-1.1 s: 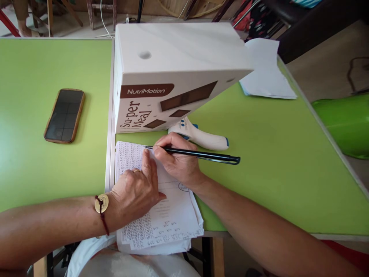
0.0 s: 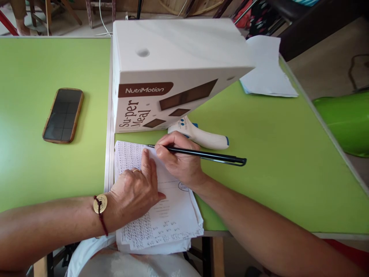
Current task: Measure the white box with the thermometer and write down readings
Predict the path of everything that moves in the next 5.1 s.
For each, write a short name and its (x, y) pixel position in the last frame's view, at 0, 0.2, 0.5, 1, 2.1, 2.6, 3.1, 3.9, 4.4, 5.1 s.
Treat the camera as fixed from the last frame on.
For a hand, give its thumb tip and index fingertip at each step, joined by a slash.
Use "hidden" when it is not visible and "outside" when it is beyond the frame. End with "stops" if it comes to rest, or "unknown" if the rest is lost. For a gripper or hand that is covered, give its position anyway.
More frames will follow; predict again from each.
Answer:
white NutriMotion box: (170, 79) (170, 79) (170, 79) (170, 79) (170, 79) (170, 79) (170, 79) (170, 79) (152, 88) (132, 98)
white and blue infrared thermometer: (196, 133) (196, 133) (196, 133) (196, 133) (196, 133) (196, 133) (196, 133) (196, 133) (181, 129) (229, 189)
black pen: (197, 154) (195, 154) (194, 153) (198, 154) (198, 153) (197, 153) (205, 157) (171, 170) stops
left hand: (161, 195)/(151, 160) (160, 194)/(151, 160) (160, 194)/(151, 160) (161, 194)/(151, 160) (160, 194)/(150, 159) (161, 195)/(150, 160) (159, 193)/(153, 161) (157, 179)/(144, 160) unknown
right hand: (156, 144)/(162, 152) (155, 144)/(162, 152) (155, 145)/(161, 153) (157, 144)/(162, 151) (157, 143)/(163, 151) (158, 144)/(163, 152) (161, 143)/(165, 148) (181, 154)/(163, 153) (183, 140)/(180, 128) (194, 203)/(178, 177)

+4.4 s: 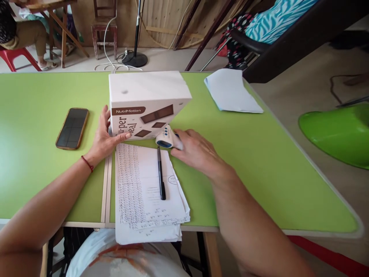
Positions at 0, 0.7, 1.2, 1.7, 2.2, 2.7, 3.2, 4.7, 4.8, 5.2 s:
white NutriMotion box: (142, 108) (128, 115) (139, 127) (142, 126) (141, 126) (142, 126) (140, 125) (139, 111) (144, 110) (144, 110)
white and blue infrared thermometer: (170, 139) (180, 169) (155, 174) (153, 172) (152, 172) (151, 172) (151, 171) (167, 138) (173, 139) (173, 139)
black pen: (161, 174) (161, 174) (161, 174) (161, 174) (161, 174) (161, 174) (161, 174) (161, 174) (162, 175) (192, 177)
right hand: (174, 149)/(170, 139) (167, 187)/(158, 171) (147, 187)/(149, 187) (148, 186)/(143, 193) (148, 186)/(141, 193) (147, 186)/(141, 192) (147, 187)/(142, 189) (171, 148)/(161, 144) (165, 156)/(154, 161) (162, 157)/(162, 165)

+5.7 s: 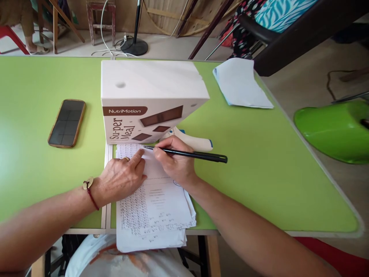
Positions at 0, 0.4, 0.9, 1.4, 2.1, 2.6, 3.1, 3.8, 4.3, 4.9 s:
black pen: (187, 153) (182, 155) (180, 155) (181, 154) (182, 154) (181, 155) (184, 153) (183, 153) (189, 170) (149, 181)
left hand: (142, 173)/(136, 166) (141, 172)/(136, 166) (142, 172)/(136, 166) (142, 172)/(136, 166) (141, 172)/(137, 166) (142, 172)/(137, 166) (140, 172)/(137, 166) (140, 173)/(137, 165) (140, 173)/(137, 165) (130, 158)/(120, 153)
right hand: (155, 148)/(158, 151) (154, 147)/(155, 154) (153, 147)/(155, 154) (154, 147)/(156, 153) (155, 148)/(157, 154) (154, 147)/(156, 153) (157, 147)/(158, 152) (157, 147)/(159, 153) (161, 151)/(156, 154) (165, 159)/(158, 165)

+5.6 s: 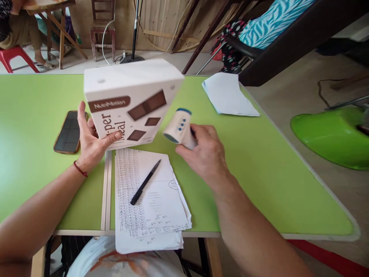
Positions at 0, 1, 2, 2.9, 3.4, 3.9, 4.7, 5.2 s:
white NutriMotion box: (129, 104) (138, 121) (137, 121) (136, 121) (132, 112) (134, 113) (144, 111) (144, 111)
white and blue infrared thermometer: (182, 130) (149, 169) (148, 169) (157, 167) (173, 142) (170, 145) (179, 147) (179, 147)
black pen: (145, 182) (145, 182) (145, 182) (145, 182) (145, 182) (145, 182) (187, 160) (180, 163)
left hand: (123, 135)/(83, 98) (124, 137)/(97, 110) (126, 137)/(100, 109) (125, 138)/(100, 108) (119, 139)/(94, 100) (122, 137)/(101, 101) (130, 155)/(105, 116) (131, 151)/(106, 114)
right hand: (177, 142)/(181, 129) (143, 181)/(145, 182) (142, 184)/(143, 181) (151, 182)/(153, 178) (176, 151)/(171, 144) (176, 151)/(167, 141) (152, 155)/(153, 155) (149, 155)/(153, 160)

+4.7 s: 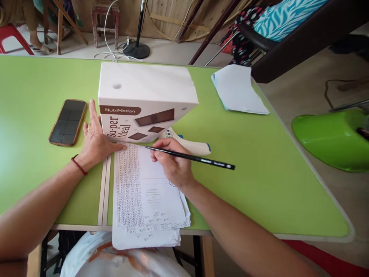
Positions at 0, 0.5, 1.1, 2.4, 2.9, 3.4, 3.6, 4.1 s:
black pen: (190, 157) (179, 159) (176, 159) (178, 158) stops

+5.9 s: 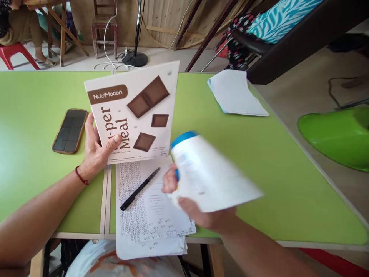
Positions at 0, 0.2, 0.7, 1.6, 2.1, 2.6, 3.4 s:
white NutriMotion box: (135, 115) (143, 124) (147, 122) stops
white and blue infrared thermometer: (202, 175) (156, 180) (158, 177) stops
left hand: (120, 138)/(100, 107) (126, 142)/(104, 108) (128, 143)/(108, 108) stops
right hand: (163, 186)/(166, 172) (146, 197)/(152, 196) (146, 189)/(147, 187) (148, 187)/(152, 187) (148, 188)/(152, 187) (148, 188)/(152, 189) (144, 189)/(150, 188)

